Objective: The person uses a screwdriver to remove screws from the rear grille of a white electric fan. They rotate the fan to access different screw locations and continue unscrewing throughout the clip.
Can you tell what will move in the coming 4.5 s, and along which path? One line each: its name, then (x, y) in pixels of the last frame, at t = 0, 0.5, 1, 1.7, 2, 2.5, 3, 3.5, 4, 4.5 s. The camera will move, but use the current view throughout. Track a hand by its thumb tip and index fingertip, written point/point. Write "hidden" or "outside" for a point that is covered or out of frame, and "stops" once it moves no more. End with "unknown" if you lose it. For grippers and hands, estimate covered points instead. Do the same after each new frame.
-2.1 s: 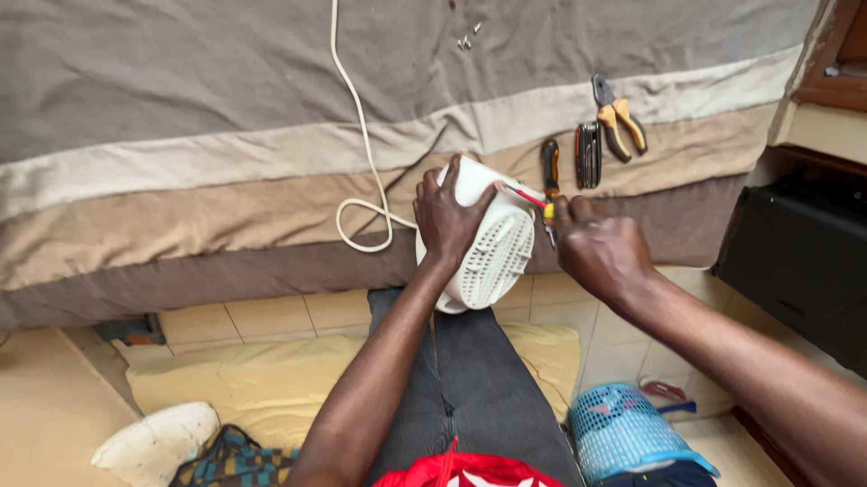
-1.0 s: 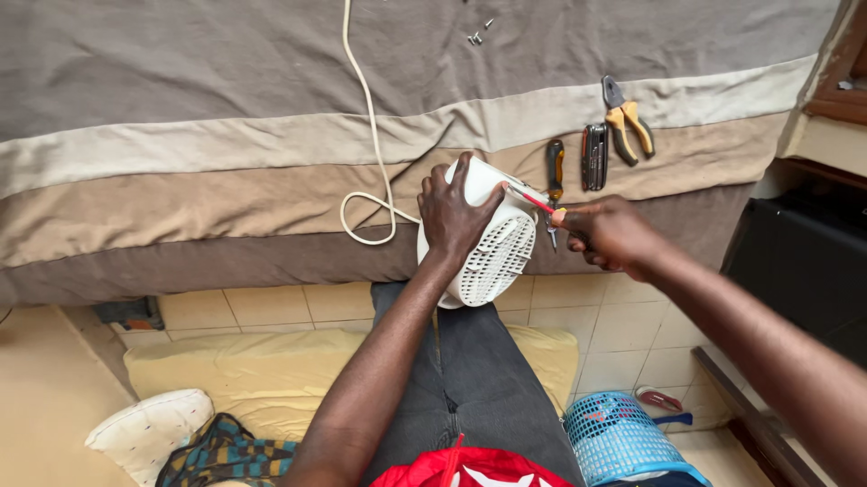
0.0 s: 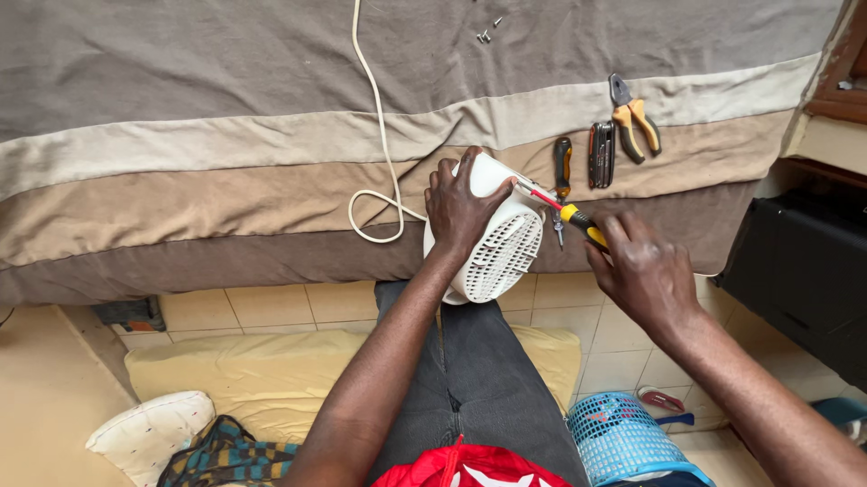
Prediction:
right hand: (587, 244)/(603, 219) (592, 244)/(609, 224) (600, 250)/(619, 249) (605, 268)/(607, 235) (586, 262)/(630, 216) (598, 246)/(617, 219) (600, 260)/(593, 235) (591, 257)/(592, 231) (605, 244)/(596, 257) (620, 226)/(611, 212)

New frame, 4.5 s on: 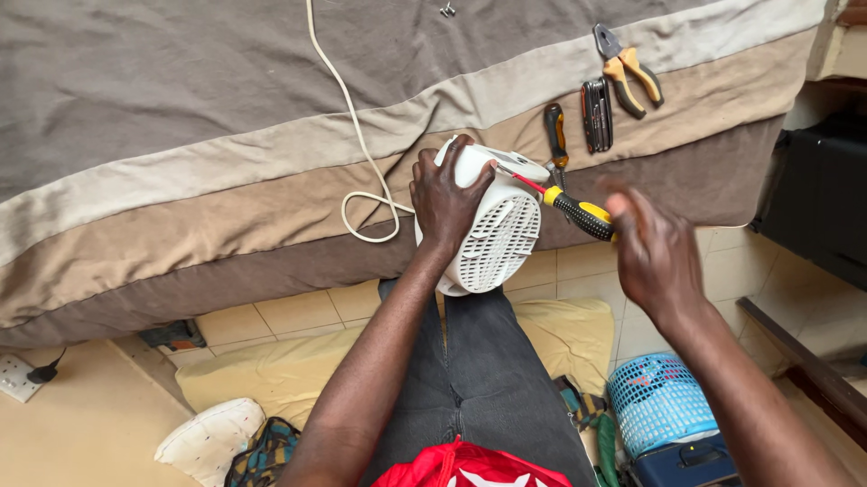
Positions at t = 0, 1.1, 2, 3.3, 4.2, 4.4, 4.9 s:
right hand: (611, 200)/(602, 185) (621, 218)/(586, 213) (585, 248)/(598, 204) (577, 234)/(579, 196) (576, 211)/(576, 187) (577, 237)/(574, 200) (577, 210)/(580, 215)

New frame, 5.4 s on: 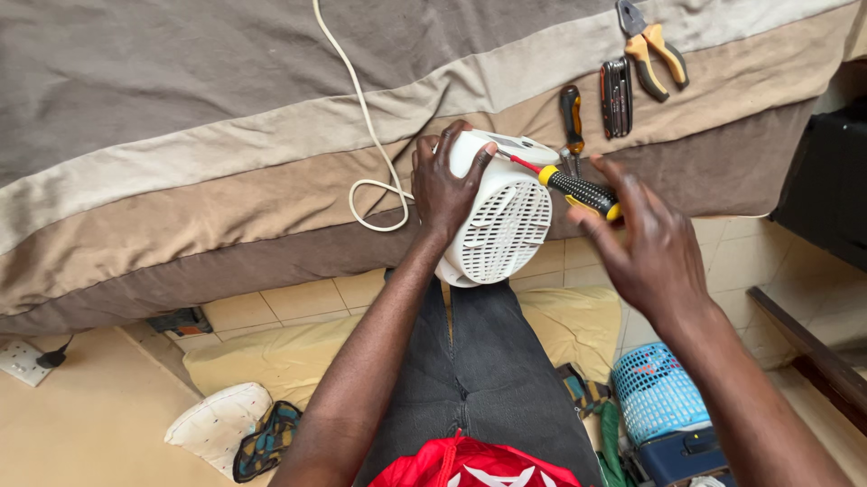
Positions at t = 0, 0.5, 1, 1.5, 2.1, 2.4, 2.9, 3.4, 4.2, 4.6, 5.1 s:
yellow and black screwdriver with red shaft: (549, 176) (546, 173) (549, 182) (544, 174) (556, 182) (567, 189) (580, 189) (570, 199) (551, 197) (552, 206) (557, 199)
right hand: (576, 214)/(600, 166) (570, 218)/(587, 177) (591, 200)/(594, 218) (571, 238)/(592, 157) (577, 216)/(548, 181) (575, 200)/(567, 186) (594, 219)/(573, 188) (599, 185)/(599, 149) (571, 215)/(587, 159) (565, 214)/(548, 200) (569, 231)/(562, 190)

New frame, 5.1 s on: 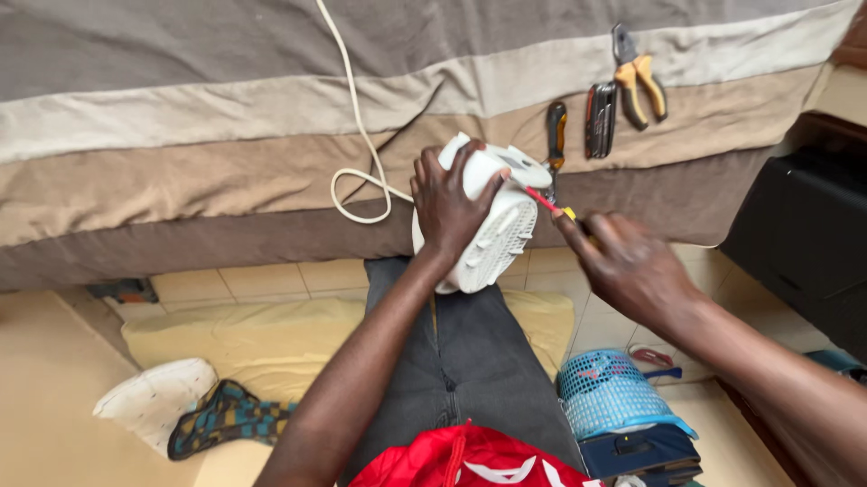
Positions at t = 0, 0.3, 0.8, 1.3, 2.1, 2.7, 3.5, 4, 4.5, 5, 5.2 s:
yellow and black screwdriver with red shaft: (566, 215) (561, 217) (568, 223) (568, 216) (571, 207) (565, 228) (574, 219) (574, 214) (559, 208) (566, 208) (539, 205)
left hand: (506, 175)/(477, 144) (504, 174)/(474, 144) (508, 179)/(482, 149) (506, 175)/(478, 145) (510, 169)/(483, 140) (513, 176)/(487, 147) (513, 174)/(486, 145) (512, 170)/(484, 140) (505, 170)/(476, 143) (508, 171)/(482, 143) (491, 164)/(466, 134)
right hand: (575, 246)/(572, 207) (569, 229)/(556, 219) (582, 234)/(580, 204) (603, 215)/(602, 173) (579, 241)/(584, 201) (562, 208)/(556, 183) (574, 234)/(575, 198) (564, 204)/(552, 196) (568, 225)/(576, 202) (559, 239)/(571, 202) (536, 216)/(544, 199)

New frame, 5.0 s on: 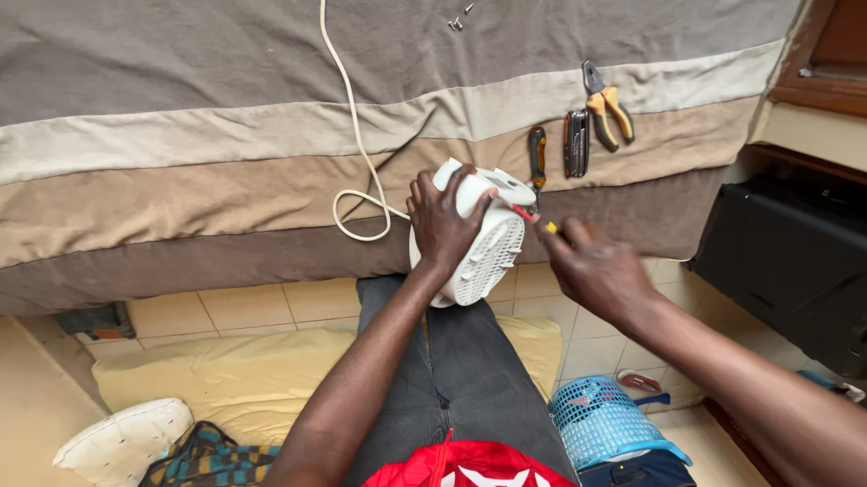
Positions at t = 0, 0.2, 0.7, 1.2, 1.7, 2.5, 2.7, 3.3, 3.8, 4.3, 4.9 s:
white electric fan: (469, 233) (461, 229) (458, 234) (464, 234) (471, 233) (501, 239) (502, 252) (498, 222) (506, 193) (494, 197) (497, 201)
yellow and black screwdriver with red shaft: (549, 227) (524, 226) (504, 210) (503, 204) (563, 305) (516, 268) (516, 205) (276, 293) (429, 284) (516, 247) (531, 268)
white power cord: (373, 169) (373, 169) (373, 169) (373, 169) (373, 169) (373, 169) (373, 169) (254, 87) (334, 159) stops
left hand: (494, 196)/(470, 170) (478, 189)/(455, 163) (470, 176)/(446, 153) (462, 175)/(442, 156) (429, 194)/(411, 178) (418, 212)/(424, 154) (411, 223)/(413, 166) (417, 210)/(420, 168) (353, 208)/(365, 195) (448, 147)/(412, 110) (471, 168)/(432, 143)
right hand: (543, 256)/(553, 222) (521, 235)/(528, 221) (535, 235)/(513, 190) (496, 189)/(486, 216) (550, 316)/(563, 283) (498, 267)/(505, 257) (501, 202)/(504, 191) (322, 304)/(278, 284) (414, 295)/(410, 249) (507, 259)/(518, 227) (525, 286)/(537, 262)

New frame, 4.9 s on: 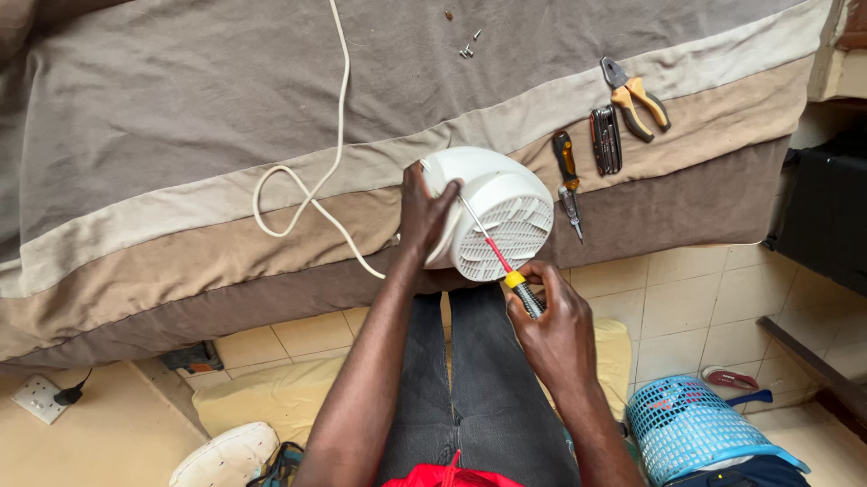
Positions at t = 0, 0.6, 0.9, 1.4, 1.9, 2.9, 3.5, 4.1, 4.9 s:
yellow and black screwdriver with red shaft: (515, 279) (533, 306) (521, 284) (514, 281) (498, 275) (495, 274) (487, 278) (482, 278) (489, 266)
left hand: (460, 182)/(424, 161) (472, 208)/(429, 157) (486, 226)/(441, 166) (486, 219)/(436, 164) (471, 215)/(422, 163) (475, 214)/(423, 162) (477, 214)/(427, 164) (476, 215)/(425, 167) (470, 205)/(424, 159)
right hand: (510, 298)/(521, 272) (532, 324)/(543, 302) (520, 303)/(534, 285) (517, 307)/(530, 282) (501, 294)/(512, 269) (498, 299)/(511, 269) (493, 296)/(482, 287) (496, 301)/(509, 270) (491, 282)/(505, 258)

